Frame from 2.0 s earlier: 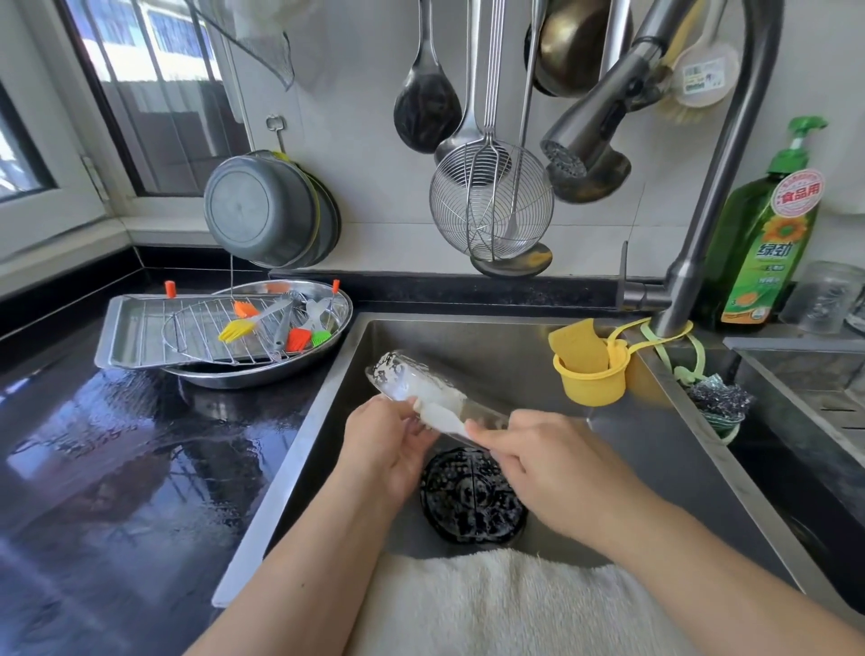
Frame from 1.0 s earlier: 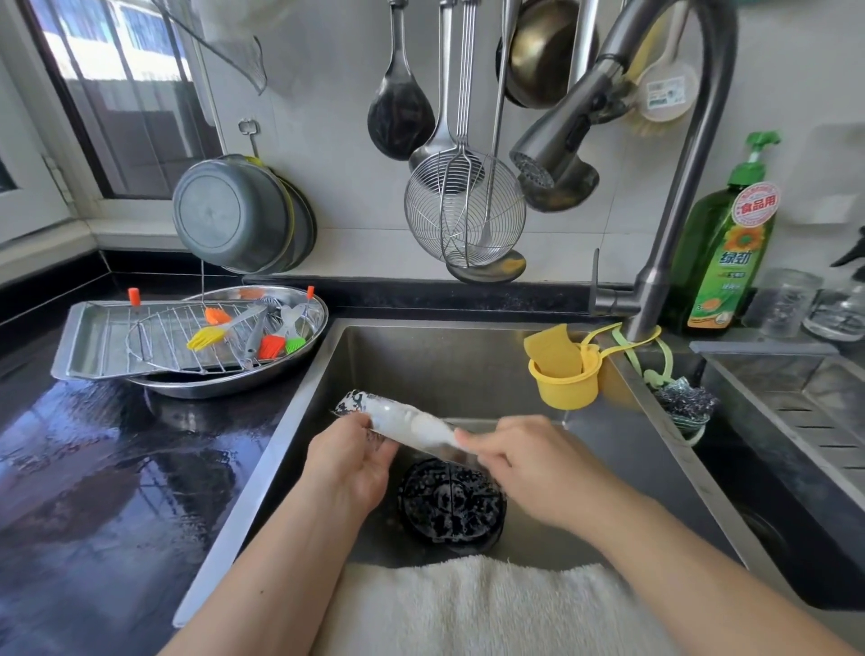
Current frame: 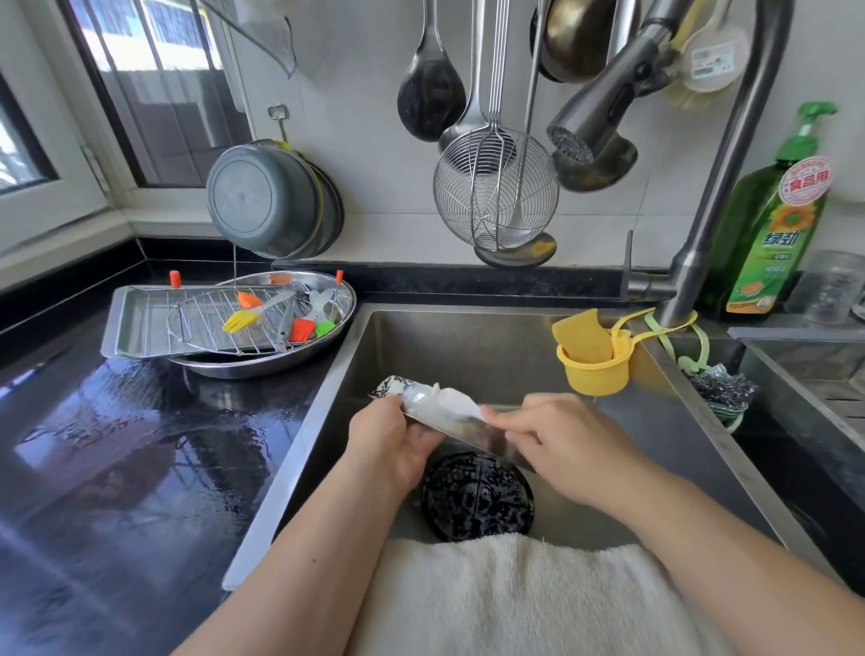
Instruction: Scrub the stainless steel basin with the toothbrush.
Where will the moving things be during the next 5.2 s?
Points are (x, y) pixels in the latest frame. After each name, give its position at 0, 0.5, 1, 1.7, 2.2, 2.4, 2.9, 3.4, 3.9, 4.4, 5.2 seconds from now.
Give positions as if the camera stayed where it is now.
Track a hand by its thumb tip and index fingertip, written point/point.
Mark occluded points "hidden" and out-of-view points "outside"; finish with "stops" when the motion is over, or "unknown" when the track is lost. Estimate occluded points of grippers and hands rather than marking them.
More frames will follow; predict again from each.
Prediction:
white toothbrush: (480, 413) (489, 431) (471, 433) (471, 433) (475, 436) (499, 452) (507, 451) (485, 435) (483, 442) (497, 431) (491, 452)
left hand: (408, 402)/(425, 397) (402, 401)/(417, 394) (426, 405)/(449, 406) (418, 404)/(447, 407) (407, 401)/(430, 401) (398, 403)/(416, 397) (396, 421)/(415, 407) (423, 416)/(443, 407) (410, 418)/(431, 409) (407, 396)/(424, 393) (405, 402)/(427, 400)
right hand: (502, 420)/(467, 405) (516, 438)/(479, 417) (493, 445)/(456, 421) (493, 438)/(456, 418) (497, 449)/(460, 427) (523, 459)/(487, 443) (530, 460)/(494, 443) (507, 440)/(474, 416) (507, 448)/(473, 423) (521, 438)/(486, 415) (515, 460)/(477, 442)

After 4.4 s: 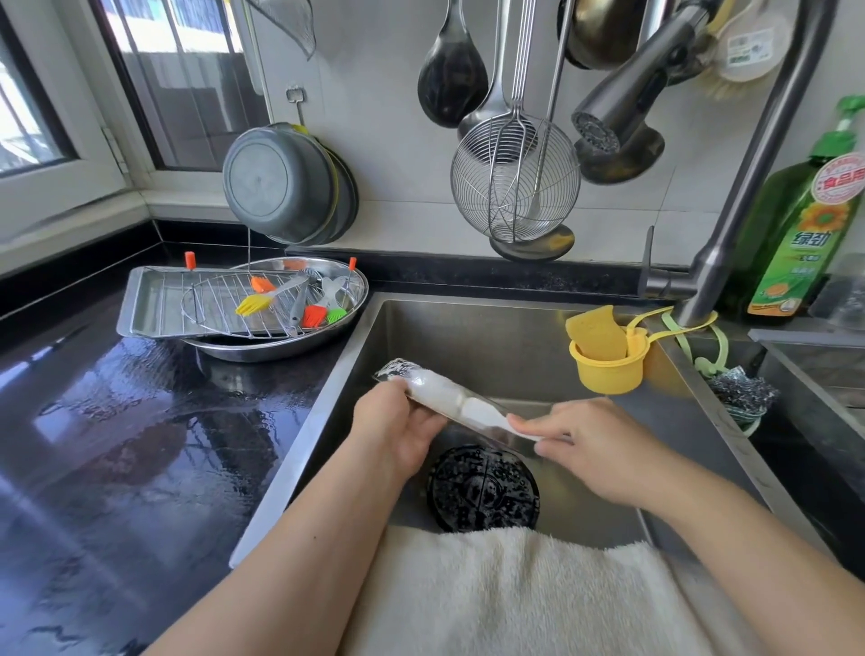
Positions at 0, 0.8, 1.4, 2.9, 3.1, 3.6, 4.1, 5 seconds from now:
stainless steel basin: (456, 406) (464, 419) (467, 422) (465, 419) (469, 418) (482, 422) (457, 406) (448, 395)
white toothbrush: (507, 425) (499, 446) (490, 428) (487, 434) (507, 440) (487, 410) (499, 421) (512, 434)
left hand: (416, 386)/(433, 384) (415, 392)/(436, 391) (412, 394)/(434, 391) (422, 398)/(438, 393) (426, 389)/(444, 388) (445, 398)/(461, 397) (418, 386)/(429, 380) (436, 376)/(449, 377)
right hand: (531, 433)/(496, 408) (524, 454)/(486, 435) (513, 436)/(478, 417) (509, 440)/(481, 419) (527, 446)/(498, 425) (510, 420)/(483, 398) (525, 429)/(498, 408) (534, 442)/(509, 421)

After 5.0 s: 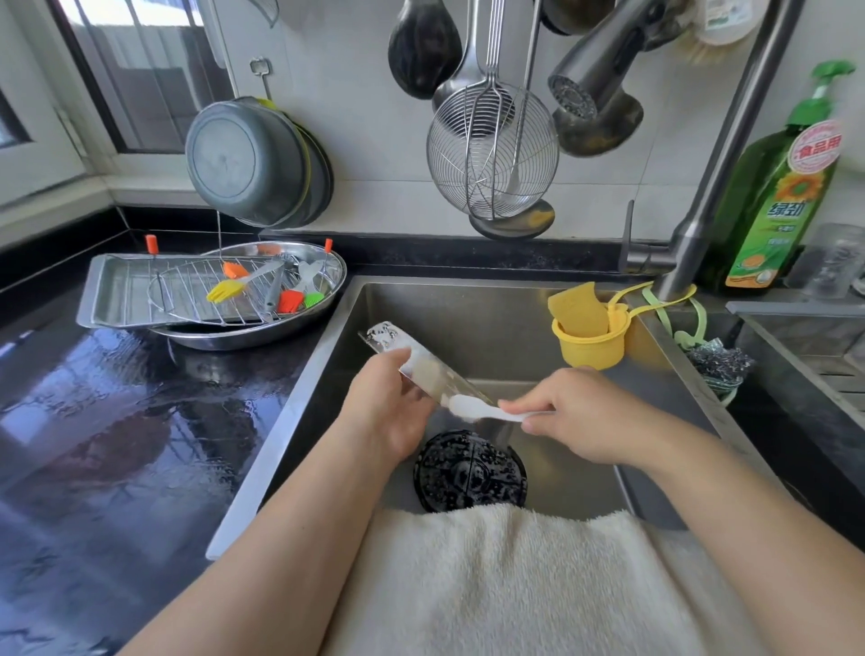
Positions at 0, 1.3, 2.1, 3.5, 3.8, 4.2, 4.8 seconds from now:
stainless steel basin: (430, 376) (437, 380) (462, 400) (447, 404) (439, 397) (443, 396) (458, 397)
white toothbrush: (495, 413) (484, 398) (449, 330) (437, 368) (486, 414) (463, 397) (493, 387)
left hand: (416, 357)/(430, 358) (408, 367)/(422, 364) (432, 393)/(454, 371) (406, 376)/(416, 366) (400, 367)/(410, 358) (386, 380)/(392, 369) (411, 378)/(432, 373)
right hand: (517, 420)/(492, 400) (508, 401)/(483, 381) (464, 328)/(448, 321) (455, 353)/(429, 350) (530, 403)/(486, 400) (487, 396)/(457, 386) (511, 388)/(485, 371)

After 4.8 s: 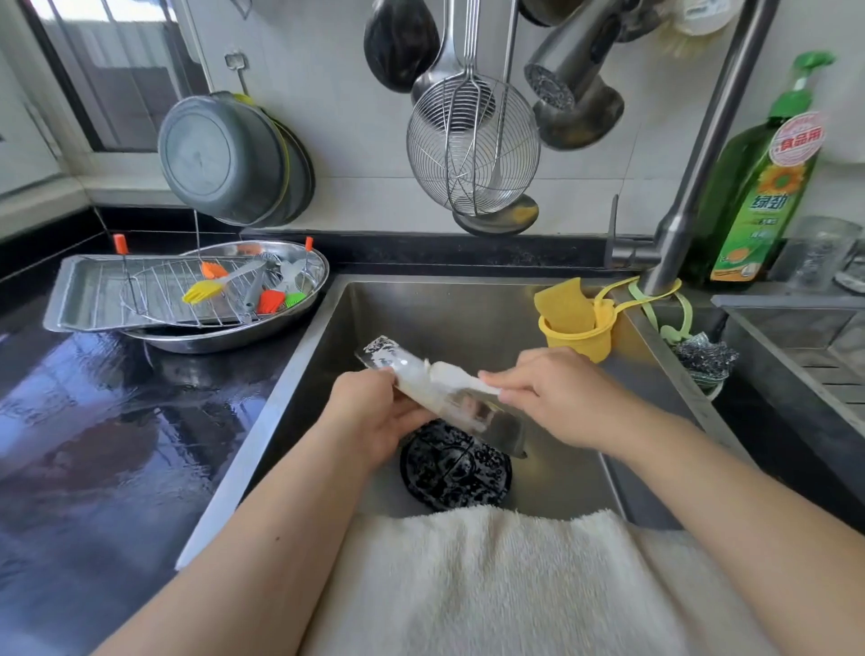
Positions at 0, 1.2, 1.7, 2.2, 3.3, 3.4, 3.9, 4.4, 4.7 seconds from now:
stainless steel basin: (442, 396) (429, 392) (432, 392) (480, 389) (442, 404) (447, 414) (459, 421) (467, 421) (441, 400)
white toothbrush: (477, 385) (497, 413) (500, 427) (473, 359) (485, 385) (511, 401) (471, 406) (455, 395) (487, 423)
left hand: (395, 378)/(415, 373) (371, 390)/(391, 380) (389, 370)/(413, 371) (448, 358)/(468, 378) (371, 400)/(392, 383) (367, 399)/(388, 380) (405, 384)/(423, 382) (417, 389)/(440, 387) (397, 382)/(416, 374)
right hand: (496, 387)/(470, 370) (522, 415)/(496, 397) (522, 431)/(495, 421) (487, 370)/(465, 347) (507, 390)/(482, 375) (531, 403)/(509, 390) (493, 409)/(464, 392) (478, 393)/(449, 379) (508, 419)/(481, 414)

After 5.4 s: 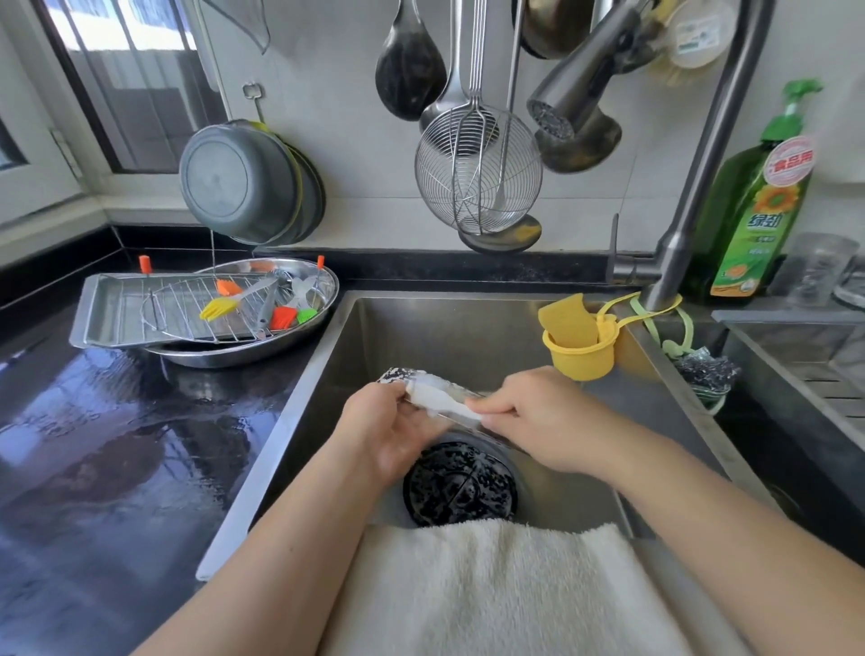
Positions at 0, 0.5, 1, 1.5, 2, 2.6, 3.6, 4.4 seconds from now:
stainless steel basin: (453, 403) (444, 399) (449, 407) (454, 420) (440, 398) (434, 387) (439, 407) (435, 381)
white toothbrush: (462, 410) (475, 398) (498, 421) (473, 416) (485, 407) (509, 430) (560, 421) (549, 384)
left hand: (411, 393)/(437, 389) (384, 394)/(404, 388) (383, 407)/(407, 398) (400, 395)/(415, 391) (399, 391)/(418, 384) (406, 378)/(425, 376) (362, 412)/(373, 395) (354, 417)/(367, 385)
right hand: (478, 411)/(454, 399) (498, 404)/(473, 386) (521, 425)/(500, 411) (495, 415)/(478, 400) (506, 412)/(488, 398) (528, 430)/(504, 419) (583, 431)/(573, 427) (584, 407)/(574, 432)

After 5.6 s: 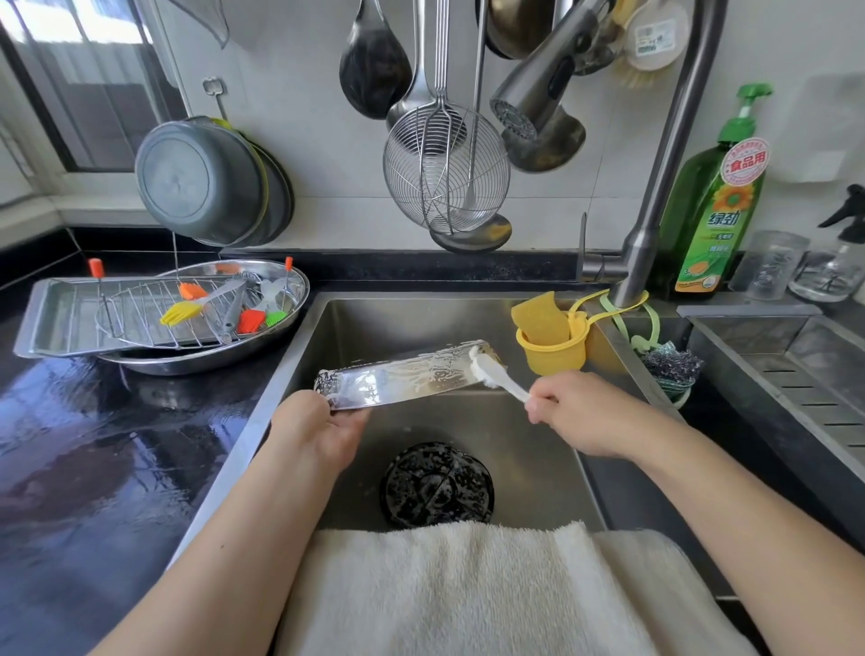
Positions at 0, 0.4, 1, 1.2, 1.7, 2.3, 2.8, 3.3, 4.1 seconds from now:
stainless steel basin: (406, 376) (404, 372) (406, 388) (415, 403) (462, 427) (459, 409) (458, 410) (449, 393) (459, 409)
white toothbrush: (510, 384) (518, 383) (500, 449) (501, 361) (485, 350) (489, 347) (491, 335) (495, 344) (489, 335)
left hand: (327, 407)/(344, 388) (328, 406)/(337, 383) (346, 373)/(363, 368) (332, 370)/(347, 377) (372, 349)/(393, 378) (369, 334)/(388, 372) (369, 323)/(380, 380) (360, 318)/(377, 371) (368, 334)/(396, 365)
right hand: (536, 399)/(537, 420) (545, 406)/(542, 429) (513, 445)/(544, 463) (518, 377)/(528, 408) (492, 366)/(508, 392) (495, 364)/(519, 394) (500, 355)/(506, 391) (498, 364)/(507, 397) (495, 351)/(517, 378)

